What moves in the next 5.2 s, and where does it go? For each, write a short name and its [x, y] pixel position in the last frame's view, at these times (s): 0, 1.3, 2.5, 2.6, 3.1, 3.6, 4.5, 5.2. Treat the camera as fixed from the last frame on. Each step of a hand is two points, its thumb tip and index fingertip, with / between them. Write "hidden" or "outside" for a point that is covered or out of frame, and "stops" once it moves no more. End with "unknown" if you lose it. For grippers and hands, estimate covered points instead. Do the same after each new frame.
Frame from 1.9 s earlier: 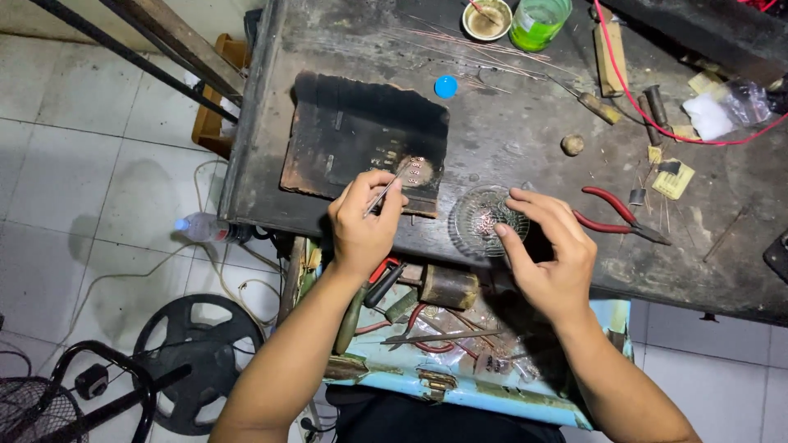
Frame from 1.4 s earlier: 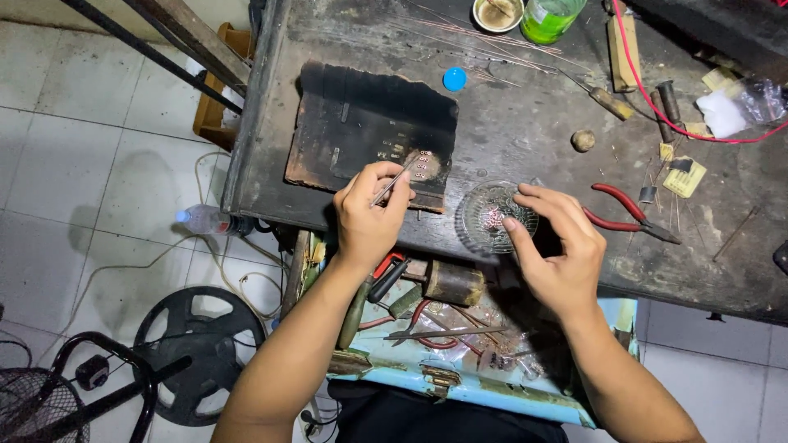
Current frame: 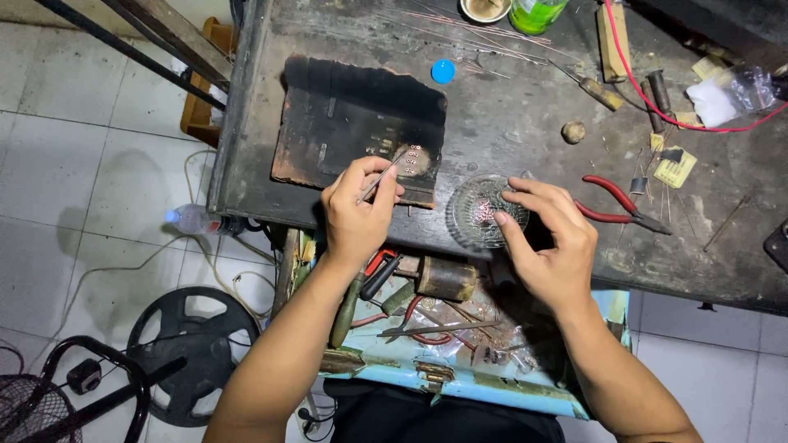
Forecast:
metal tweezers: [382, 177] [379, 183] [439, 235] [438, 235] [417, 227] [420, 228] [432, 253] [434, 267]
left hand: [391, 169]/[391, 169] [387, 172]/[387, 174] [461, 221]/[462, 221] [461, 223]/[463, 222] [430, 222]/[428, 226] [435, 227]/[431, 229] [450, 252]/[442, 249] [453, 270]/[443, 269]
right hand: [499, 211]/[504, 197] [509, 209]/[512, 197] [511, 210]/[509, 195] [513, 211]/[510, 197] [509, 223]/[504, 211] [499, 231]/[498, 218] [500, 240]/[506, 216] [498, 251]/[509, 224]

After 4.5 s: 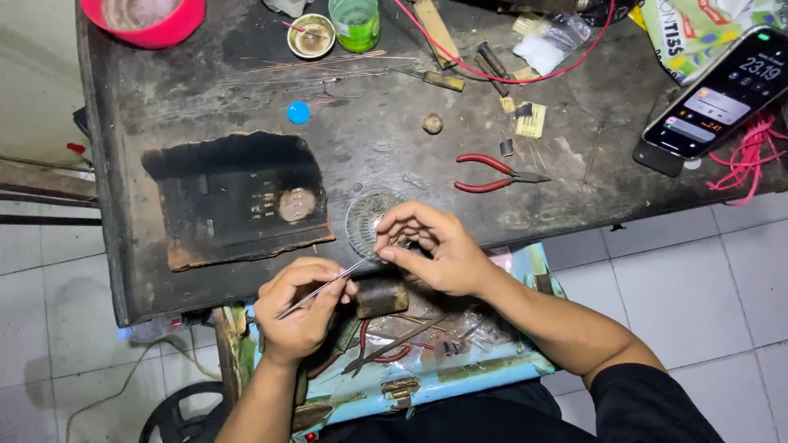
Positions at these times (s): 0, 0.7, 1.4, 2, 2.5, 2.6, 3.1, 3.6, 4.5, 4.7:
metal tweezers: [325, 287] [319, 303] [326, 311] [260, 244] [262, 233] [261, 233] [264, 236] [305, 266] [300, 266] [330, 264]
left hand: [342, 279]/[334, 279] [337, 299]/[330, 301] [345, 307]/[340, 309] [265, 231]/[264, 236] [265, 224]/[265, 226] [264, 223]/[264, 225] [269, 226]/[268, 228] [324, 246]/[321, 247] [320, 241]/[317, 245] [345, 243]/[341, 246]
right hand: [383, 250]/[379, 227] [389, 259]/[386, 232] [394, 264]/[386, 232] [398, 226]/[400, 196] [396, 225]/[399, 198] [395, 225]/[397, 198] [396, 223]/[398, 195] [397, 216]/[400, 195] [397, 208]/[398, 197] [396, 214]/[393, 194]

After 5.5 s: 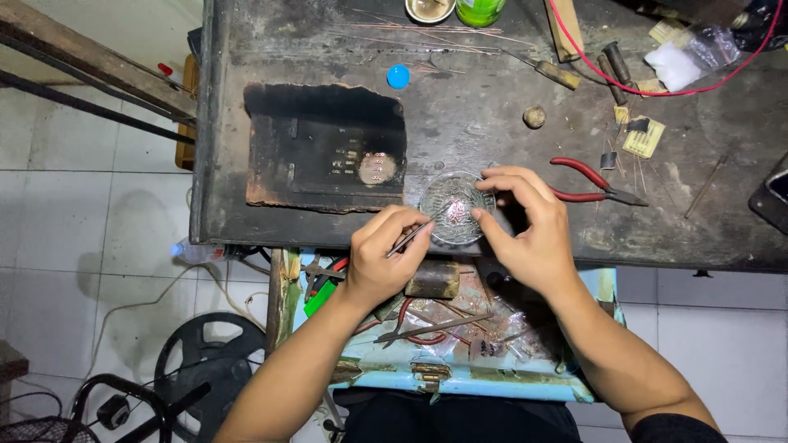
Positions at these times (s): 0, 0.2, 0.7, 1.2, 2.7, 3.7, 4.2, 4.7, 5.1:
metal tweezers: [414, 234] [414, 247] [403, 261] [396, 236] [334, 190] [334, 191] [399, 242] [412, 236] [412, 234]
left hand: [429, 221]/[430, 223] [431, 236]/[428, 236] [431, 249]/[422, 248] [407, 233]/[406, 231] [343, 181]/[341, 179] [343, 182]/[342, 180] [422, 224]/[417, 223] [431, 221]/[427, 221] [430, 219]/[425, 221]
right hand: [477, 207]/[478, 186] [467, 214]/[473, 203] [458, 220]/[460, 221] [455, 225]/[458, 228] [467, 207]/[471, 200] [467, 205]/[471, 199] [474, 202]/[477, 190] [477, 206]/[472, 187] [476, 206]/[471, 189]

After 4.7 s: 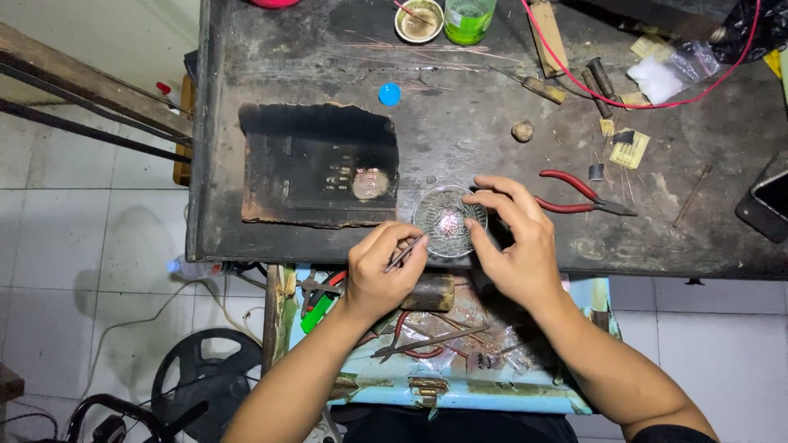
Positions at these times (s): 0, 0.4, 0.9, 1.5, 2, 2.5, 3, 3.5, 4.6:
metal tweezers: [408, 251] [407, 249] [407, 246] [395, 247] [390, 269] [399, 256] [401, 253] [398, 248] [320, 202]
left hand: [426, 235]/[422, 236] [425, 234]/[419, 236] [420, 235]/[416, 239] [415, 237]/[413, 238] [410, 263]/[403, 266] [401, 255]/[399, 254] [404, 252]/[406, 249] [403, 247]/[406, 244] [327, 193]/[328, 195]
right hand: [470, 220]/[465, 201] [469, 220]/[463, 204] [469, 221]/[462, 204] [465, 223]/[462, 208] [454, 241]/[445, 240] [460, 243]/[456, 242] [454, 246]/[457, 247] [446, 251]/[453, 235] [464, 225]/[472, 216]

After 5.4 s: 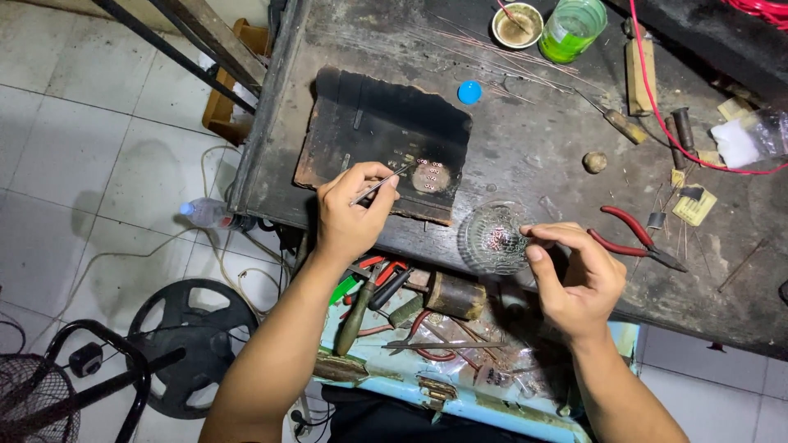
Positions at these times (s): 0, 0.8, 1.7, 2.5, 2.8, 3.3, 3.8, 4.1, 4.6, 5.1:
metal tweezers: [383, 183] [382, 183] [383, 183] [380, 182] [383, 181] [383, 181] [385, 180] [387, 181] [399, 196] [407, 189]
left hand: [393, 177]/[391, 177] [393, 177]/[395, 177] [393, 178]/[395, 177] [391, 178]/[389, 177] [394, 178]/[391, 178] [393, 177]/[391, 177] [394, 176]/[392, 177] [397, 176]/[394, 178] [411, 188]/[409, 188] [418, 185]/[416, 185]

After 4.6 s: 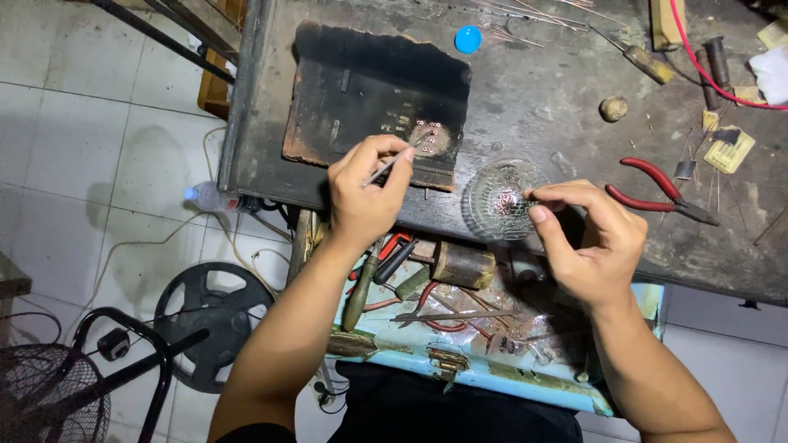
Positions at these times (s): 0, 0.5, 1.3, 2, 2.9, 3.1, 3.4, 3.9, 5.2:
metal tweezers: [394, 161] [403, 153] [406, 174] [437, 214] [444, 213] [443, 212] [374, 155] [377, 143] [376, 145]
left hand: [407, 151]/[405, 151] [415, 147]/[412, 147] [431, 164]/[432, 168] [455, 218]/[450, 215] [459, 214]/[457, 210] [459, 213]/[457, 209] [390, 146]/[391, 148] [390, 140]/[386, 138] [388, 141]/[387, 138]
right hand: [536, 202]/[540, 198] [538, 203]/[542, 198] [528, 204]/[532, 202] [515, 221]/[511, 223] [515, 219]/[519, 221] [510, 219]/[516, 217] [524, 206]/[531, 201] [529, 204]/[539, 197] [530, 202]/[537, 196]

